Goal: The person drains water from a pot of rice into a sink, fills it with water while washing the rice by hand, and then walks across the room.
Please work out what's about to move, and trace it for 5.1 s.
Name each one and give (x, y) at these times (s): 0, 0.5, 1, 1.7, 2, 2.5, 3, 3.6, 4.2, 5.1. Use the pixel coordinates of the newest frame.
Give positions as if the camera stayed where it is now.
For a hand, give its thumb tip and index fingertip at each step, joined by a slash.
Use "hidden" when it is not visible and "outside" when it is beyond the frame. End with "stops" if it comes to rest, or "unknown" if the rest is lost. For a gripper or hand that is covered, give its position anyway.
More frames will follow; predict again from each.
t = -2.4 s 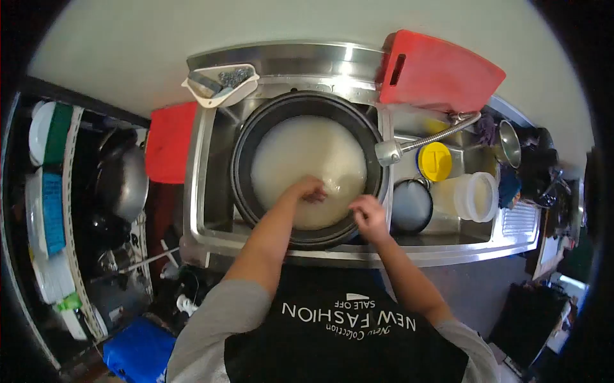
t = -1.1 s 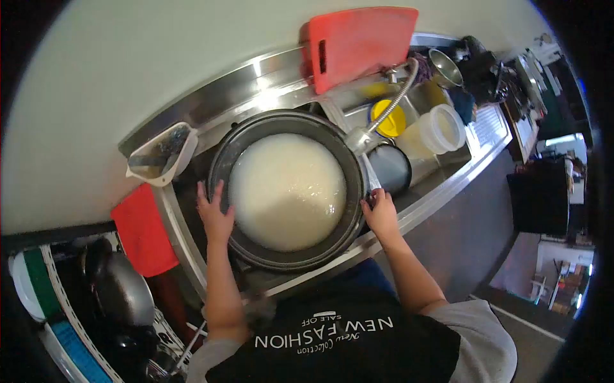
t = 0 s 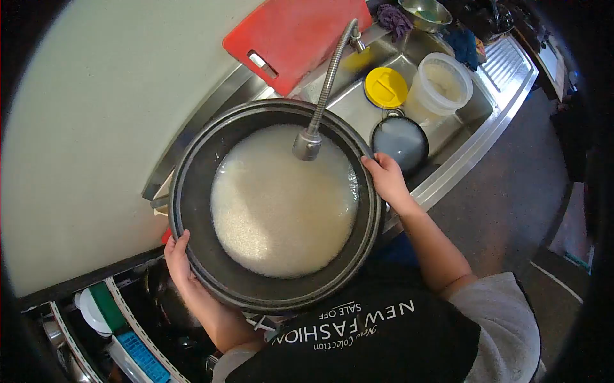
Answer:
large dark metal pot of rice: (276, 205) (283, 207) (291, 208) (295, 205) (297, 203) (298, 202) (299, 199) (319, 185) (293, 199) (290, 199)
left hand: (185, 231)/(186, 226) (181, 245)/(178, 235) (177, 240)/(177, 231) (176, 233)/(178, 222) (174, 230)/(177, 221) (174, 224)/(177, 214) (173, 215)/(173, 209) (174, 210)/(171, 203) (174, 206)/(170, 203) (183, 191)/(182, 188)
right hand: (364, 158)/(370, 170) (375, 144)/(373, 156) (374, 143)/(372, 154) (373, 141)/(369, 150) (373, 139)/(370, 147) (373, 139)/(370, 149) (375, 138)/(372, 145) (388, 117)/(379, 117) (364, 131)/(355, 134) (362, 130)/(359, 138)

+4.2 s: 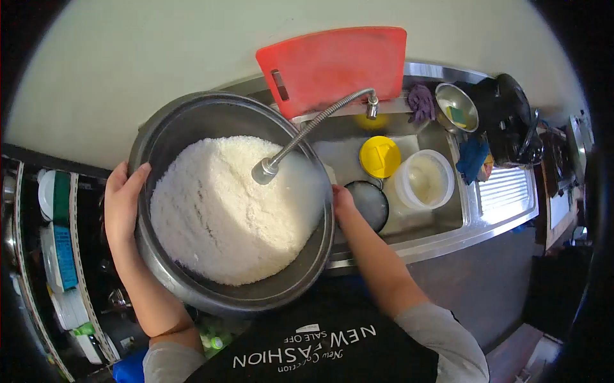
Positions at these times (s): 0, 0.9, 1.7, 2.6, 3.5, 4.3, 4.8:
large dark metal pot of rice: (233, 203) (233, 200) (220, 214) (214, 216) (241, 200) stops
left hand: (143, 164)/(144, 159) (150, 161)/(154, 156) (151, 160)/(155, 156) (147, 161)/(153, 158) (166, 172)/(172, 169) (183, 183)/(187, 181) (184, 182)/(179, 179)
right hand: (333, 183)/(324, 181) (329, 181)/(324, 186) (336, 186)/(332, 187) (333, 184)/(322, 185) (305, 193)/(310, 200) (363, 126)/(378, 115) (335, 155)/(352, 140)

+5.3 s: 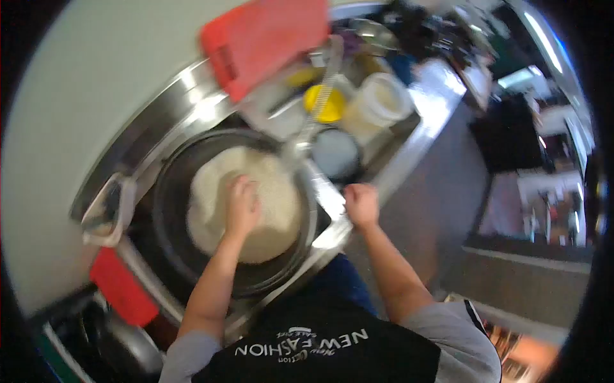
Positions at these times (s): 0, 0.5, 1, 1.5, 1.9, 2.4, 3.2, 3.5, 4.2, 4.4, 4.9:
left hand: (252, 197)/(250, 183) (287, 170)/(277, 161) (268, 231)/(264, 208) (258, 222)/(241, 197) (270, 205)/(257, 186) (232, 185)/(224, 175) (281, 238)/(285, 226) (253, 254)/(252, 230) (251, 255)/(245, 225) (233, 221)/(223, 200) (240, 204)/(230, 193)

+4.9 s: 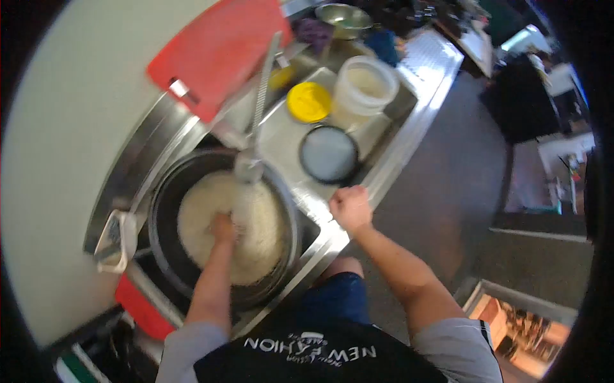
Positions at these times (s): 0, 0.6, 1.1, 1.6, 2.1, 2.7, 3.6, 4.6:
left hand: (234, 221)/(225, 212) (230, 193)/(235, 187) (264, 193)/(267, 190) (244, 189)/(231, 175) (216, 249)/(223, 234) (277, 215)/(270, 197) (247, 187)/(240, 183) (239, 211)/(237, 212)

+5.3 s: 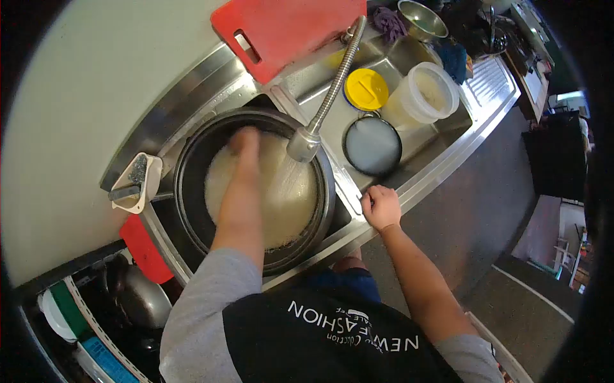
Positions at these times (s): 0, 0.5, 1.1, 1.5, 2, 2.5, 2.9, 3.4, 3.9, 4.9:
left hand: (253, 126)/(246, 130) (286, 238)/(302, 224) (251, 155)/(255, 141) (251, 204)/(233, 187) (278, 165)/(273, 148) (262, 202)/(250, 187) (237, 160)/(221, 156) (290, 146)/(274, 135) (255, 224)/(268, 215) (246, 249)/(250, 246)
right hand: (368, 196)/(371, 198) (368, 195)/(371, 197) (370, 193)/(373, 197) (370, 193)/(374, 196) (372, 191)/(374, 193) (373, 191)/(376, 194) (374, 191)/(377, 193) (375, 188)/(378, 191) stops

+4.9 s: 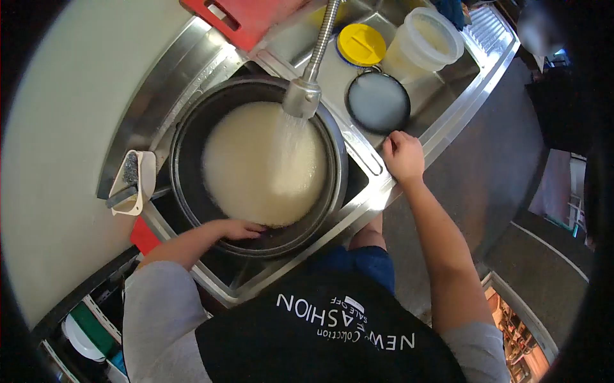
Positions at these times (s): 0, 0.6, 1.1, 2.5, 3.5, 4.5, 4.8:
left hand: (259, 231)/(263, 227) (268, 138)/(251, 126) (252, 184)/(246, 172) (256, 145)/(233, 146) (230, 166)/(225, 151) (235, 162)/(226, 149) (254, 180)/(245, 173)
right hand: (389, 140)/(392, 142) (389, 140)/(392, 142) (386, 139)/(391, 143) (387, 139)/(391, 142) (385, 139)/(391, 142) (430, 185)/(434, 180) (420, 293)/(419, 292)

